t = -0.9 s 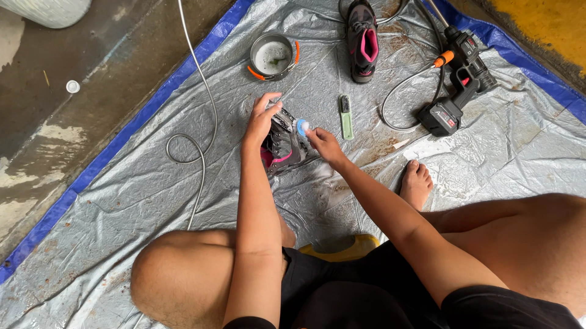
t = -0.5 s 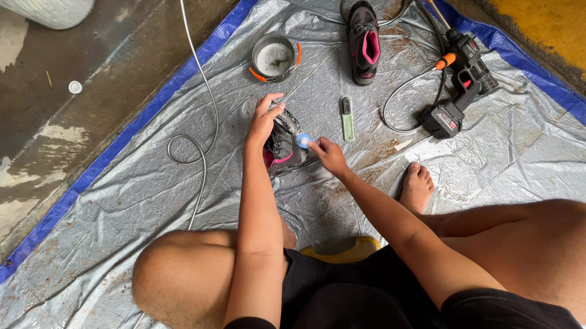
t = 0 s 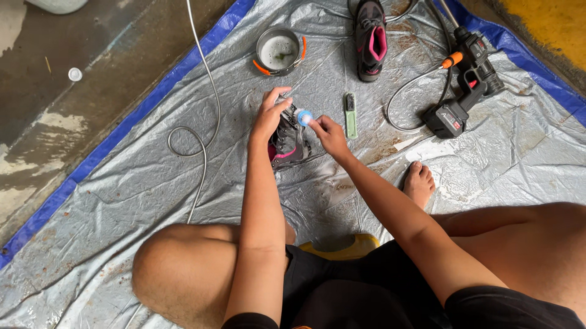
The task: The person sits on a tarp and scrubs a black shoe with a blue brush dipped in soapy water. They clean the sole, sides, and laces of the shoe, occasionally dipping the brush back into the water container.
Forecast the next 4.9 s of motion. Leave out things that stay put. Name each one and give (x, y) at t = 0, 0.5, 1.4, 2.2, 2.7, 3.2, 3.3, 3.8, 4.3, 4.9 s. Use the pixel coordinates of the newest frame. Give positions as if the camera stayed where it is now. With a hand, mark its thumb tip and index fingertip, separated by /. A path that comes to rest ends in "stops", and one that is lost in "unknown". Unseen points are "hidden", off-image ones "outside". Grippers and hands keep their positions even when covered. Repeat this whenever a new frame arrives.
black and pink shoe: (286, 141) (284, 137) (285, 141) (288, 136) (293, 139) (296, 141) (295, 142) (299, 138) (302, 134) (293, 137)
blue scrub brush: (320, 131) (320, 135) (320, 128) (340, 128) (344, 94) (360, 82) (347, 93) (353, 89) (362, 98) (337, 124)
left hand: (292, 101)/(291, 88) (285, 99)/(284, 87) (279, 99)/(285, 99) (278, 94)/(297, 103) (288, 88)/(313, 96) (322, 112)/(318, 96) (324, 138)/(320, 100) (326, 133)/(321, 103) (313, 135)/(311, 101) (290, 137)/(301, 110)
right hand: (308, 120)/(315, 130) (307, 126)/(314, 140) (301, 115)/(313, 128) (313, 129)/(330, 128) (311, 116)/(330, 105) (319, 101)/(343, 92) (313, 114)/(331, 103) (317, 110)/(342, 102) (329, 98)/(353, 107) (317, 115)/(336, 132)

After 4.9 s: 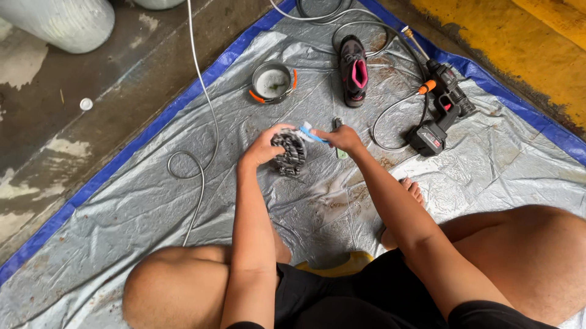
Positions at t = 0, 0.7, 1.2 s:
black and pink shoe: (288, 152) (272, 153) (276, 153)
blue scrub brush: (330, 140) (310, 164) (309, 161)
left hand: (286, 152)/(296, 127) (263, 154)/(260, 134) (268, 157)/(269, 136)
right hand: (311, 132)/(329, 148) (295, 161)/(305, 172) (294, 155)/(302, 167)

